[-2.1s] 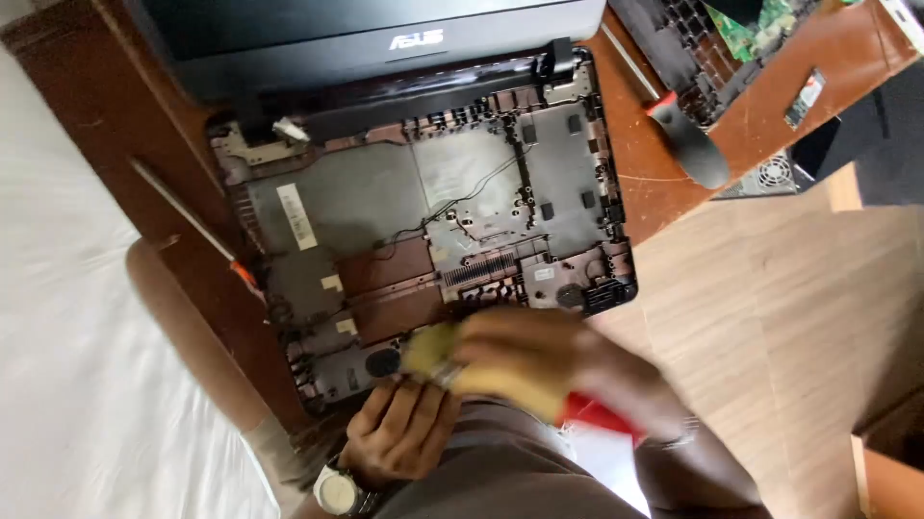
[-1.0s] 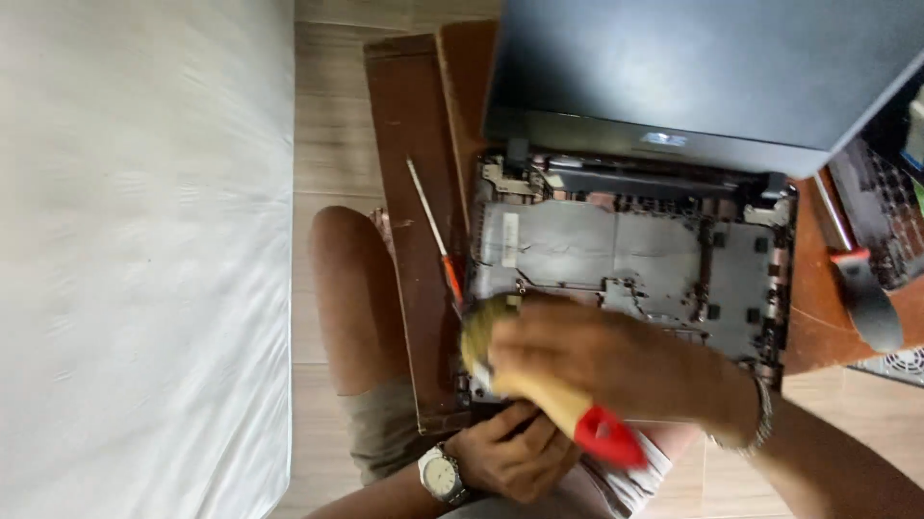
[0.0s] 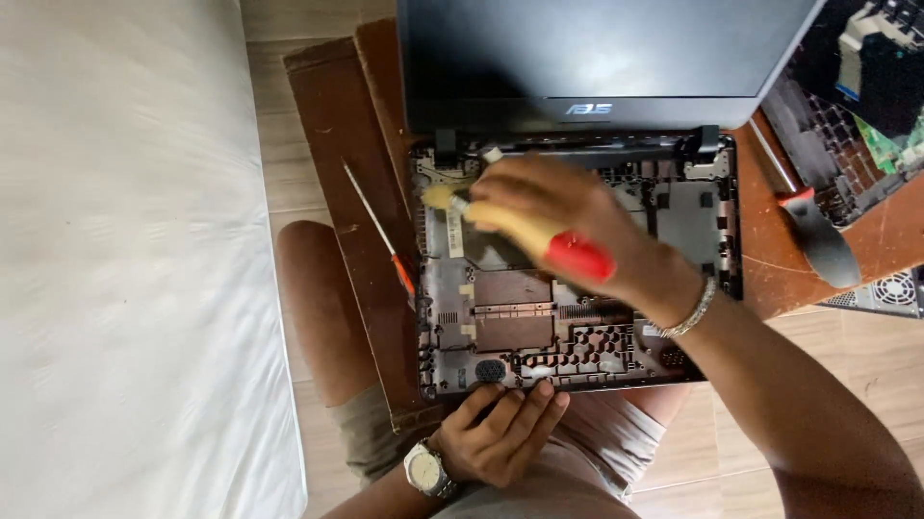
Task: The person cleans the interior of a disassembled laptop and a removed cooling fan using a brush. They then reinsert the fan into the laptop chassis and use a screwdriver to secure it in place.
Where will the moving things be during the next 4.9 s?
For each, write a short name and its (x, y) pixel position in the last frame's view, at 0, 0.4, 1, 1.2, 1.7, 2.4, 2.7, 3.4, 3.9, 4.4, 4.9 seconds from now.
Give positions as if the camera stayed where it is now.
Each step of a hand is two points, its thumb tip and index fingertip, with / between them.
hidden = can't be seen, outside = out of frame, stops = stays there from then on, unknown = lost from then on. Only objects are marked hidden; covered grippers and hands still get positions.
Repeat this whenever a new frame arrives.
wooden paintbrush with red tip: (517, 226) (527, 188) (860, 397) (912, 376) (728, 290) (725, 277) (760, 268) (750, 270) stops
black laptop keyboard with backing sheet and ribbon cable: (875, 50) (875, 50) (875, 50) (875, 50) (875, 50) (875, 50) (875, 50) (875, 50) (875, 50) (875, 50) outside
left hand: (538, 429)/(563, 398) (537, 434)/(561, 401) (544, 431)/(557, 404) (549, 414)/(550, 400) (507, 410)/(510, 392) (530, 401)/(528, 391) (548, 409)/(547, 395) (566, 359)/(543, 339) (541, 344)/(522, 326) (558, 346)/(538, 327) (595, 354)/(571, 332)
right hand: (495, 222)/(479, 192) (528, 200)/(509, 178) (837, 406)/(818, 369) (891, 349)/(919, 336) (793, 310)/(824, 260) (791, 315)/(820, 254) (791, 293)/(802, 254) (730, 363)/(706, 324) outside outside outside

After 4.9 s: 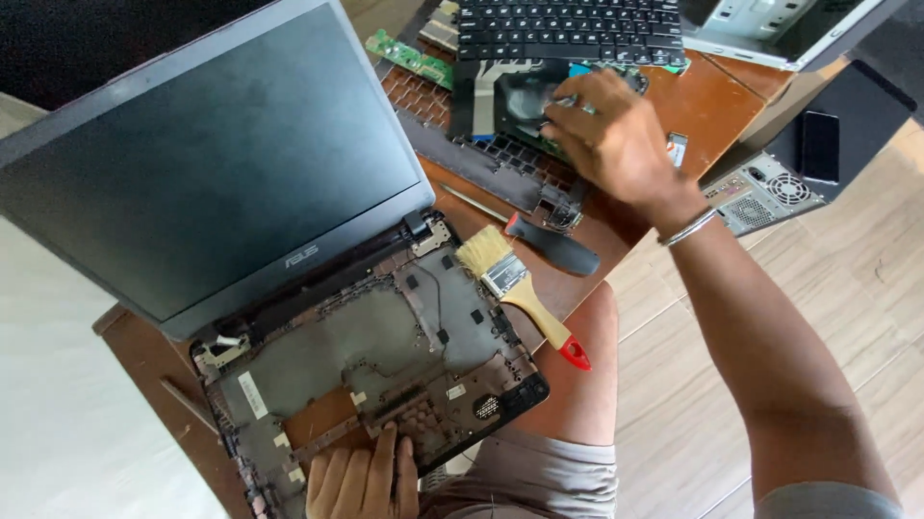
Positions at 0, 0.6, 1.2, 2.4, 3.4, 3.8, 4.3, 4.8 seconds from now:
silver laptop cooling fan: hidden hidden hidden (477, 67) (405, 471) (385, 470) (399, 439) (368, 418)
black laptop keyboard with backing sheet and ribbon cable: (560, 43) (595, 65) (598, 83) stops
green laptop motherboard: (440, 72) (440, 72) (440, 72) (463, 65) (485, 103) stops
left hand: (411, 443)/(391, 430) (412, 445)/(397, 432) (420, 445)/(405, 436) (424, 452)/(405, 439) (417, 517)/(369, 474) (361, 515)/outside (413, 485)/(391, 430) (330, 440)/(367, 316)
right hand: (537, 123)/(545, 116) (679, 81)/(670, 101) (663, 127)/(645, 99) (479, 6)/(497, 25) (437, 424)/(440, 421) (414, 470)/(424, 416) (417, 440)/(431, 410) (476, 490)/(459, 441)

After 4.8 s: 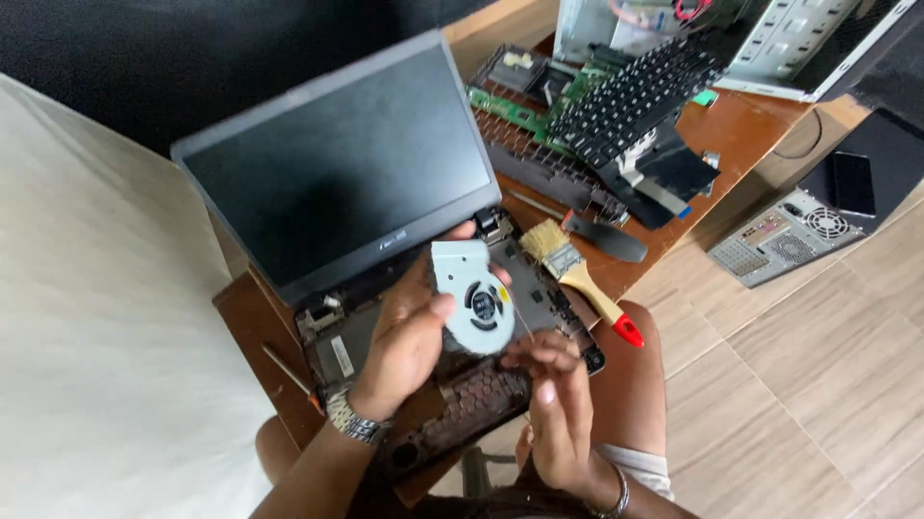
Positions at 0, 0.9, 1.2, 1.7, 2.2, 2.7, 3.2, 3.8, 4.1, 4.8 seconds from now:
wooden paintbrush with red tip: (580, 280) (580, 280) (580, 280) (580, 280) (582, 284) (615, 300) (625, 288) (648, 298) (629, 351) (622, 325)
silver laptop cooling fan: (474, 298) (557, 310) (562, 313) (542, 299) (540, 291) (536, 295) (539, 293) (543, 301) (549, 298) (543, 307)
left hand: (451, 300)/(472, 230) (536, 329)/(535, 276) (540, 371)/(548, 287) (540, 338)/(543, 263) (544, 326)/(540, 254) (528, 318)/(541, 274) (532, 323)/(544, 274) (546, 336)/(540, 260) (546, 339)/(546, 263) (556, 352)/(546, 270)
right hand: (549, 387)/(532, 355) (566, 346)/(566, 329) (583, 334)/(578, 309) (588, 356)/(578, 340) (622, 337)/(629, 314) (651, 308)/(669, 290) (639, 286)/(677, 256) (621, 291)/(627, 260) (611, 351)/(597, 351) (601, 328)/(592, 328)

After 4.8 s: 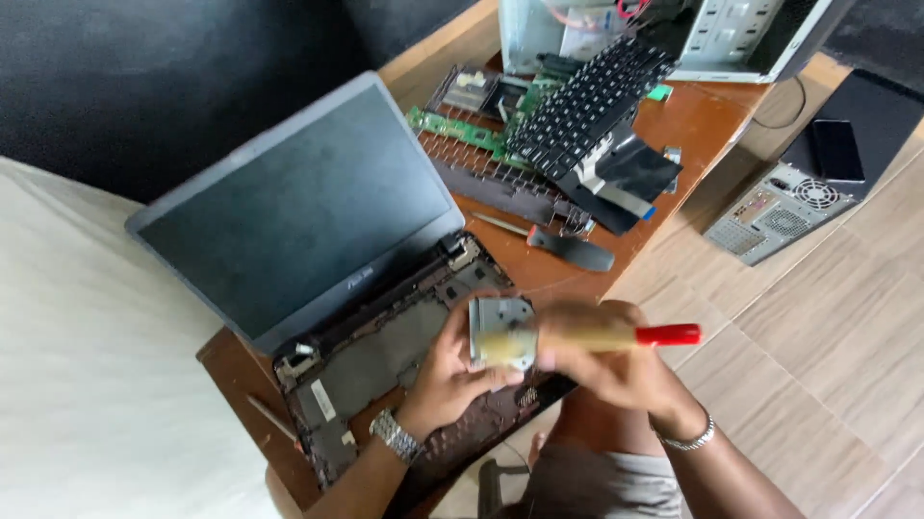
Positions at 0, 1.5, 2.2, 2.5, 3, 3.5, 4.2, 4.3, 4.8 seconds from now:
wooden paintbrush with red tip: (585, 340) (506, 344) (519, 428) (530, 408) (538, 417) (565, 421) (530, 385) (479, 437) (508, 409)
silver laptop cooling fan: (500, 333) (385, 333) (405, 354) (416, 354) (421, 363) (434, 365) (419, 359) (412, 357) (404, 361)
left hand: (517, 378)/(500, 295) (431, 360)/(361, 305) (429, 387)/(376, 333) (462, 382)/(391, 329) (463, 392)/(399, 339) (466, 394)/(416, 341) (465, 383)/(389, 334) (418, 366)/(390, 339) (453, 375)/(375, 346)
right hand: (540, 358)/(537, 356) (455, 328)/(436, 330) (461, 425)/(448, 394) (484, 386)/(471, 364) (494, 400)/(478, 376) (508, 410)/(495, 387) (483, 345)/(478, 343) (451, 413)/(449, 415) (477, 373)/(483, 387)

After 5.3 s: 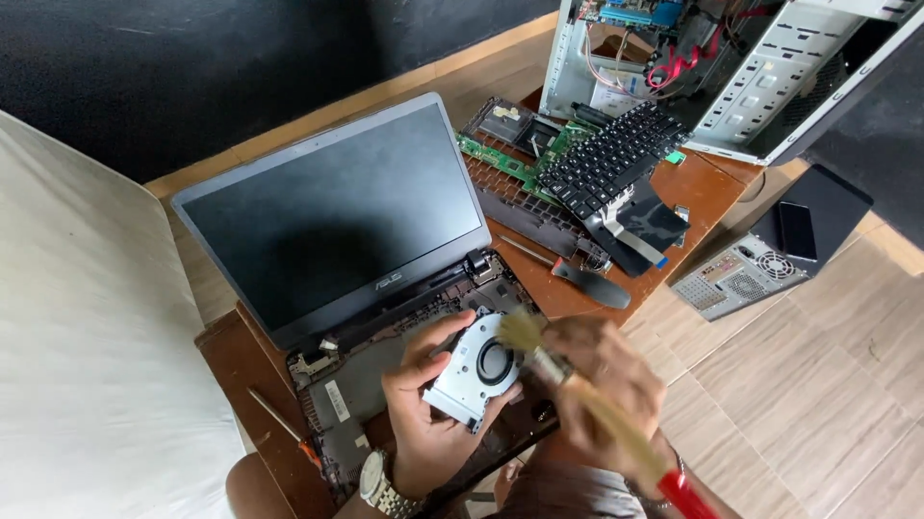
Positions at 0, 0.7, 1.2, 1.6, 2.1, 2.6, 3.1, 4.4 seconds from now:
wooden paintbrush with red tip: (601, 409) (535, 476) (678, 368) (618, 350) (646, 344) (630, 439) (629, 437) (638, 477)
silver laptop cooling fan: (478, 369) (498, 368) (491, 388) (498, 368) (520, 352) (507, 398) (500, 399) (516, 410)
left hand: (518, 391)/(446, 360) (504, 400)/(473, 361) (532, 419)/(460, 370) (531, 406)/(476, 316) (534, 396)/(498, 305) (503, 428)/(509, 319) (477, 414)/(504, 336) (484, 460)/(537, 350)
right hand: (558, 372)/(605, 339) (536, 461)/(502, 440) (599, 369)/(594, 309) (574, 374)/(562, 345) (579, 370)/(556, 349) (547, 414)/(536, 378) (545, 419)/(530, 399) (540, 479)/(540, 448)

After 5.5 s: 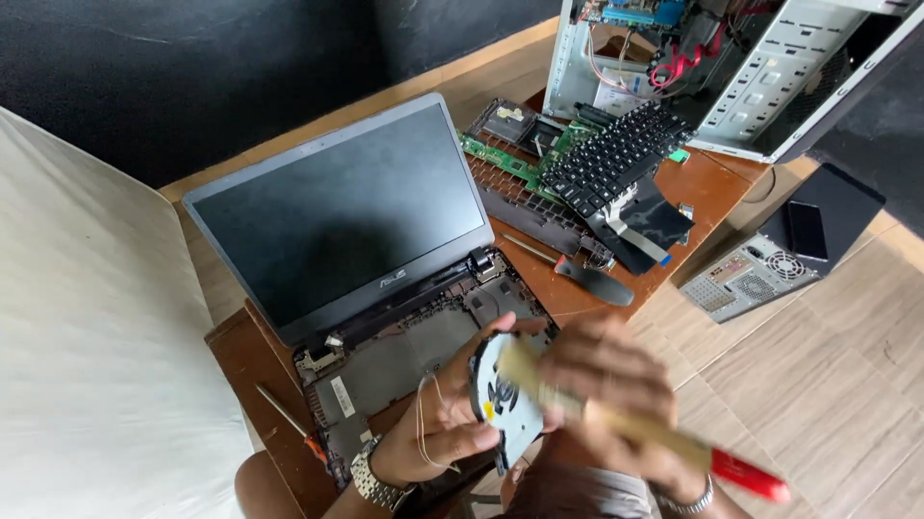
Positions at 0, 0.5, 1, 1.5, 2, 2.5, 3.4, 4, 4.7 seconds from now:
wooden paintbrush with red tip: (630, 424) (649, 408) (647, 366) (609, 418) (580, 418) (578, 444) (607, 337) (572, 317) (565, 310)
silver laptop cooling fan: (508, 396) (521, 388) (512, 371) (501, 361) (494, 354) (502, 352) (471, 336) (499, 341) (501, 345)
left hand: (498, 429)/(506, 318) (526, 423)/(522, 312) (524, 415)/(507, 306) (518, 379)/(483, 318) (510, 376)/(483, 322) (510, 375)/(490, 326) (491, 341)/(446, 309) (511, 358)/(486, 312) (506, 358)/(490, 317)
right hand: (551, 409)/(541, 384) (585, 398)/(554, 366) (572, 368)/(560, 343) (553, 393)/(564, 356) (514, 379)/(522, 351) (514, 406)/(518, 382) (585, 336)/(579, 323) (572, 320)/(553, 288) (530, 427)/(527, 369)

